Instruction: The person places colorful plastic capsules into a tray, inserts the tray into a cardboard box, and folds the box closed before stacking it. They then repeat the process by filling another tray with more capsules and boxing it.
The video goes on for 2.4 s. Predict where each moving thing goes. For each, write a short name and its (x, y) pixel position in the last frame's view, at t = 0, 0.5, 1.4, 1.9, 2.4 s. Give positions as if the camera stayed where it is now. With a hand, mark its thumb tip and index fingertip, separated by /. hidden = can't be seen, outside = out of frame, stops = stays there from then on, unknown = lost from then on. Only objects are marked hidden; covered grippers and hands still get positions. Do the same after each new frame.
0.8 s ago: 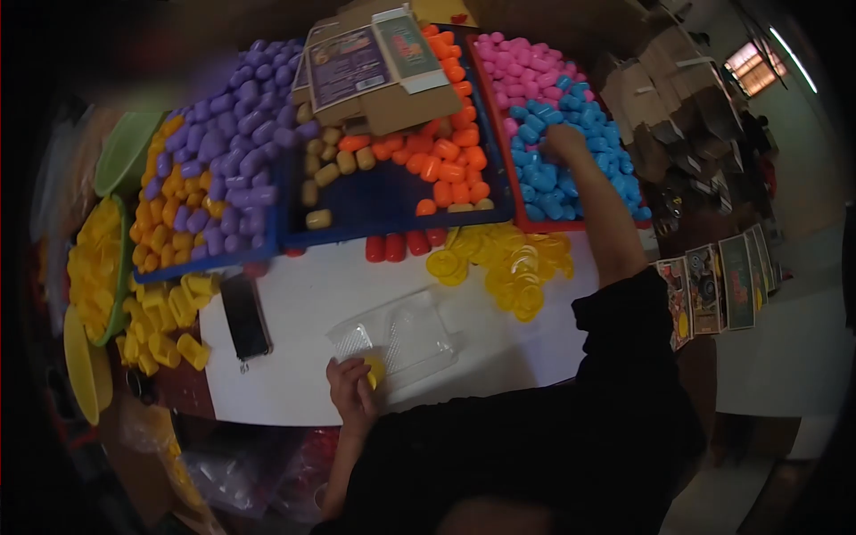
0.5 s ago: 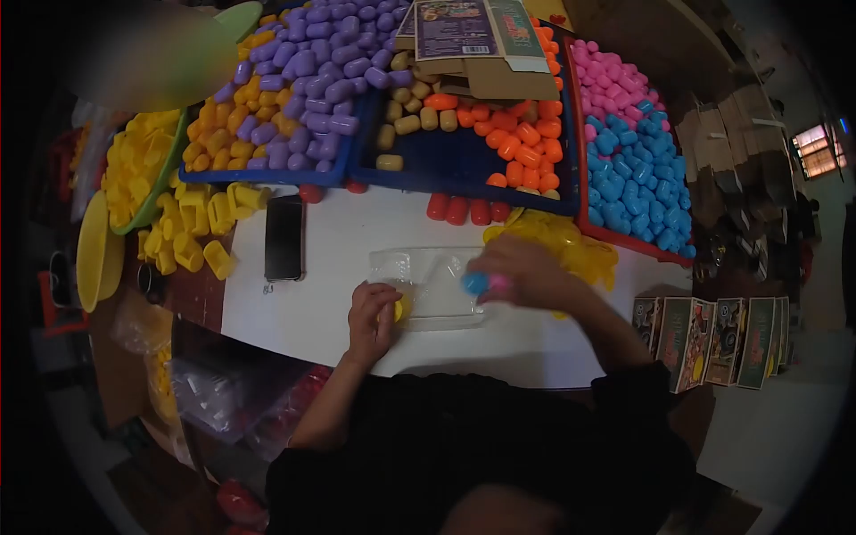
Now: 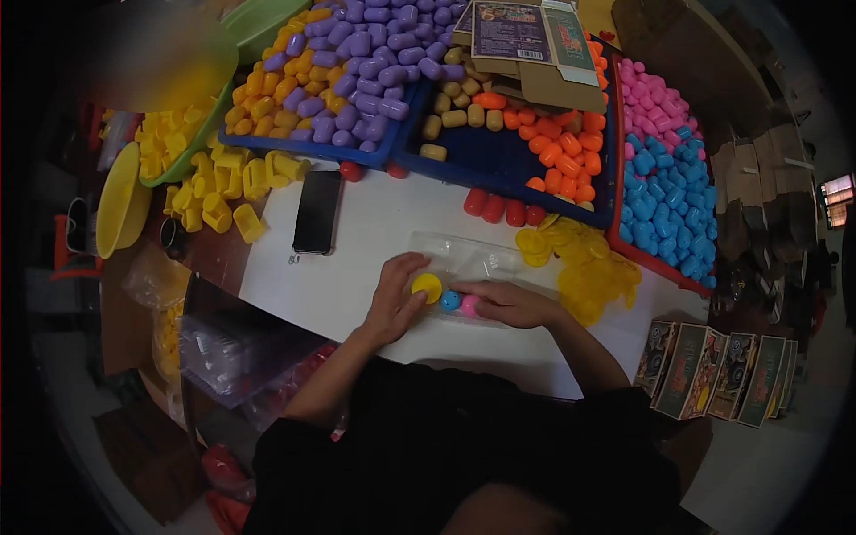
amber yellow capsule: hidden hidden (335, 241) (406, 250) (477, 259)
tan capsule: (433, 152) (433, 152) (456, 133) (484, 292) (480, 284)
bright orange capsule: (535, 185) (535, 185) (520, 251) (508, 296) (532, 285)
left hand: (419, 286)/(420, 263) (298, 105)/(302, 83) (322, 187)/(346, 192) (484, 273)/(475, 250) (477, 271)/(479, 246)
right hand: (472, 311)/(453, 289) (559, 209)/(563, 180) (452, 153)/(462, 133) (489, 308)/(498, 276) (504, 289)/(524, 274)

